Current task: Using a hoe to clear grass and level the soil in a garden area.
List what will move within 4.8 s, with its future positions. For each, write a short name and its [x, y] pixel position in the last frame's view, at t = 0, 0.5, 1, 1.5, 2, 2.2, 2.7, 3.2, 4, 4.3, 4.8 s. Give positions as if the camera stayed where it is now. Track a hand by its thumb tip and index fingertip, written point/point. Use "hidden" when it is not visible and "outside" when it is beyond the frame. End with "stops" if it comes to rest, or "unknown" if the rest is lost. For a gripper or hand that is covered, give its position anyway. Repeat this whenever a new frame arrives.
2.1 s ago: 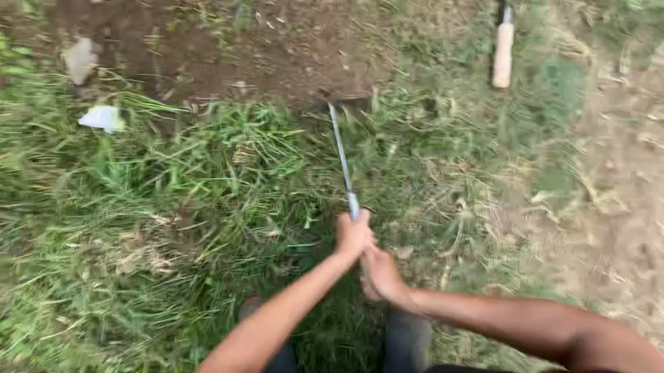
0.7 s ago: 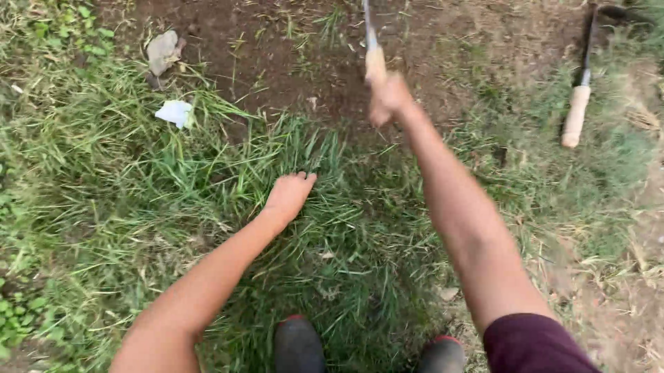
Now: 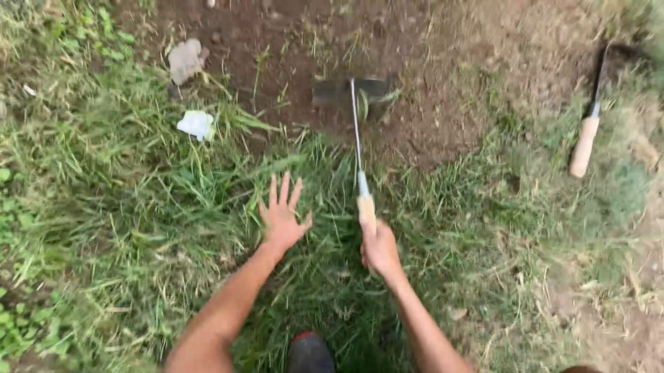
short hoe with wooden handle and wide metal blade: [360, 166] [402, 89] [370, 232] [388, 248] [452, 195] [439, 248] [444, 258] [447, 183] [377, 324] [378, 289] [363, 290]
clump of cut grass: hidden hidden hidden hidden hidden hidden hidden [247, 285] [234, 246] [166, 346] hidden
left hand: [310, 215]/[301, 180] [311, 213]/[302, 177] [305, 216]/[295, 184] [248, 253]/[251, 236] [380, 224]/[388, 185] [376, 224]/[385, 204] [338, 241]/[346, 230] [330, 327]/[329, 311] [264, 251]/[248, 225] [168, 349]/[171, 336] [287, 311]/[275, 259]
right hand: [364, 207]/[363, 217] [402, 136]/[397, 151] [375, 301]/[376, 311] [386, 300]/[384, 307] [440, 245]/[435, 260] [432, 300]/[425, 317] [435, 321]/[428, 337] [429, 222]/[426, 229] [360, 370]/outside [364, 350]/[359, 352] [359, 332]/[360, 348]

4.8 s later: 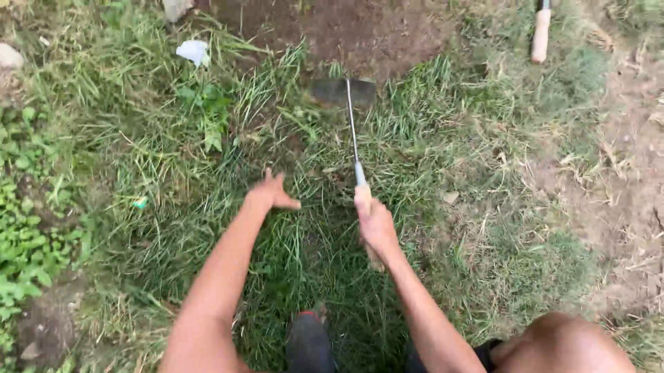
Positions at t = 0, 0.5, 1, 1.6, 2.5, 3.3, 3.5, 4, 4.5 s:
short hoe with wooden handle and wide metal blade: [357, 157] [357, 83] [356, 171] [363, 167] [380, 199] [462, 73] [428, 131] [417, 143] [435, 117]
left hand: [295, 206]/[279, 165] [297, 216]/[286, 169] [290, 215]/[281, 172] [291, 221]/[284, 173] [295, 229]/[286, 181] [295, 229]/[282, 181] [295, 229]/[281, 184] [294, 226]/[280, 181] [291, 227]/[279, 189]
right hand: [358, 192]/[363, 215] [364, 137]/[368, 142] [362, 220]/[367, 226] [366, 197]/[370, 213] [380, 232]/[385, 249] [447, 111]/[439, 132] [421, 173]/[418, 182] [411, 180]/[408, 197] [427, 149]/[430, 170]

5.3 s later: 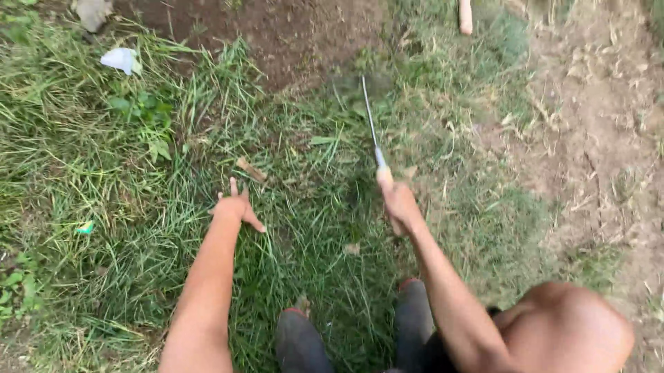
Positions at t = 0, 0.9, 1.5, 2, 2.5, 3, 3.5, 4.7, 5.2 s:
short hoe with wooden handle and wide metal blade: [376, 145] [372, 144] [373, 206] [362, 63] [389, 56] [353, 67] [331, 73] [328, 78] [319, 141]
left hand: [262, 228]/[245, 180] [264, 224]/[243, 179] [276, 144]/[269, 139] [308, 205]/[311, 195] [387, 158]/[379, 111] [262, 206]/[271, 193] [223, 179]/[208, 177] [277, 242]/[292, 204] [210, 156]/[197, 154]
right hand: [383, 178]/[387, 193] [373, 177]/[381, 195] [378, 249]/[380, 270] [365, 107]/[371, 107] [392, 97]/[396, 95] [355, 102]/[361, 106] [343, 108]/[349, 108] [337, 111]/[347, 110] [324, 186]/[331, 187]

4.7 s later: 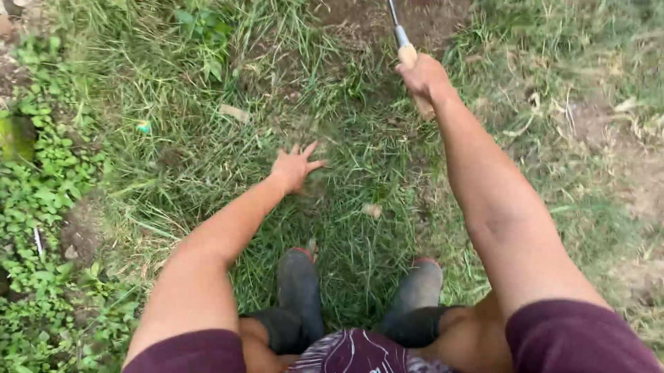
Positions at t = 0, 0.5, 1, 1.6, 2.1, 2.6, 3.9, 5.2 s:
short hoe with wooden handle and wide metal blade: [397, 25] [366, 96] [367, 17] [391, 12] [410, 14] [403, 10] [377, 7] [266, 139]
bunch of loose green grass: hidden hidden hidden hidden hidden [241, 79] [241, 79] [131, 139]
left hand: [303, 195]/[327, 162] [254, 94]/[244, 90] [314, 96]/[320, 95] [340, 76]/[348, 32] [285, 91]/[281, 94] [348, 71]/[336, 24] [87, 155]/[2, 134] [161, 150]/[136, 157]
right hand: [398, 67]/[412, 68] [359, 148]/[368, 152] [366, 58]/[372, 66] [372, 70]/[381, 70] [400, 55]/[405, 66] [393, 53]/[398, 63] [373, 46]/[378, 61] [264, 188]/[269, 194]

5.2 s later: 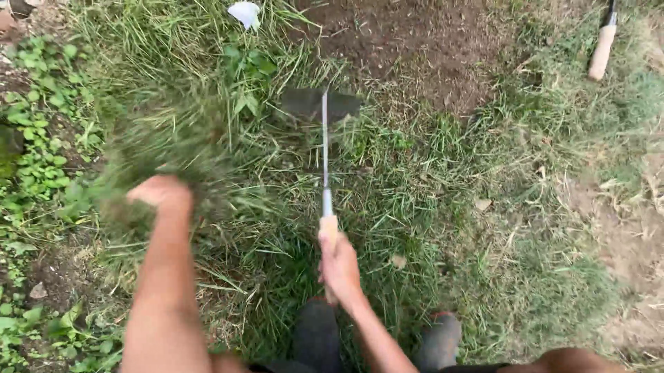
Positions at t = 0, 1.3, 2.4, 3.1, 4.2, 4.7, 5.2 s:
short hoe with wooden handle and wide metal blade: [326, 182] [361, 124] [365, 199] [384, 182] [285, 170] [288, 159] [320, 134]
left hand: [189, 176]/[157, 181] [267, 111]/[264, 81] [291, 117]/[284, 77] [246, 187]/[246, 179] [180, 174]/[182, 150] [195, 162]/[163, 128] [236, 214]/[220, 177]
right hand: [322, 232]/[321, 237] [359, 167]/[359, 183] [367, 235]/[363, 238] [379, 232]/[375, 249] [297, 215]/[298, 221] [298, 202]/[300, 213] [324, 182]/[326, 194]

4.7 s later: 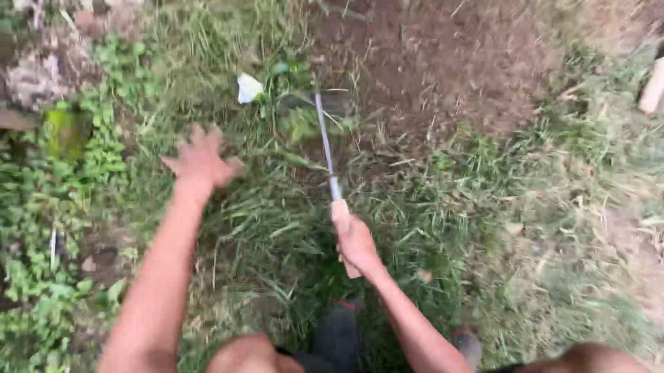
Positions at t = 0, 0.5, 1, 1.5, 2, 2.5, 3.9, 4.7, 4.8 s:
short hoe with wooden handle and wide metal blade: [332, 174] [367, 154] [356, 127] [331, 146] [348, 216] [346, 171] [407, 133] [394, 256] [420, 220]
left hand: [245, 169]/[220, 135] [274, 220]/[262, 183] [273, 220]/[264, 183] [271, 225]/[262, 198] [245, 178]/[244, 177] [275, 196]/[255, 165] [308, 201]/[312, 184] [297, 180]/[291, 149] [330, 175]/[321, 137]
right hand: [337, 216]/[337, 227] [366, 200]/[365, 212] [355, 173]/[351, 192] [336, 193]/[338, 203] [358, 263]/[357, 281] [354, 222]/[353, 233] [402, 183]/[399, 196] [402, 311]/[398, 324] [421, 281]/[420, 293]

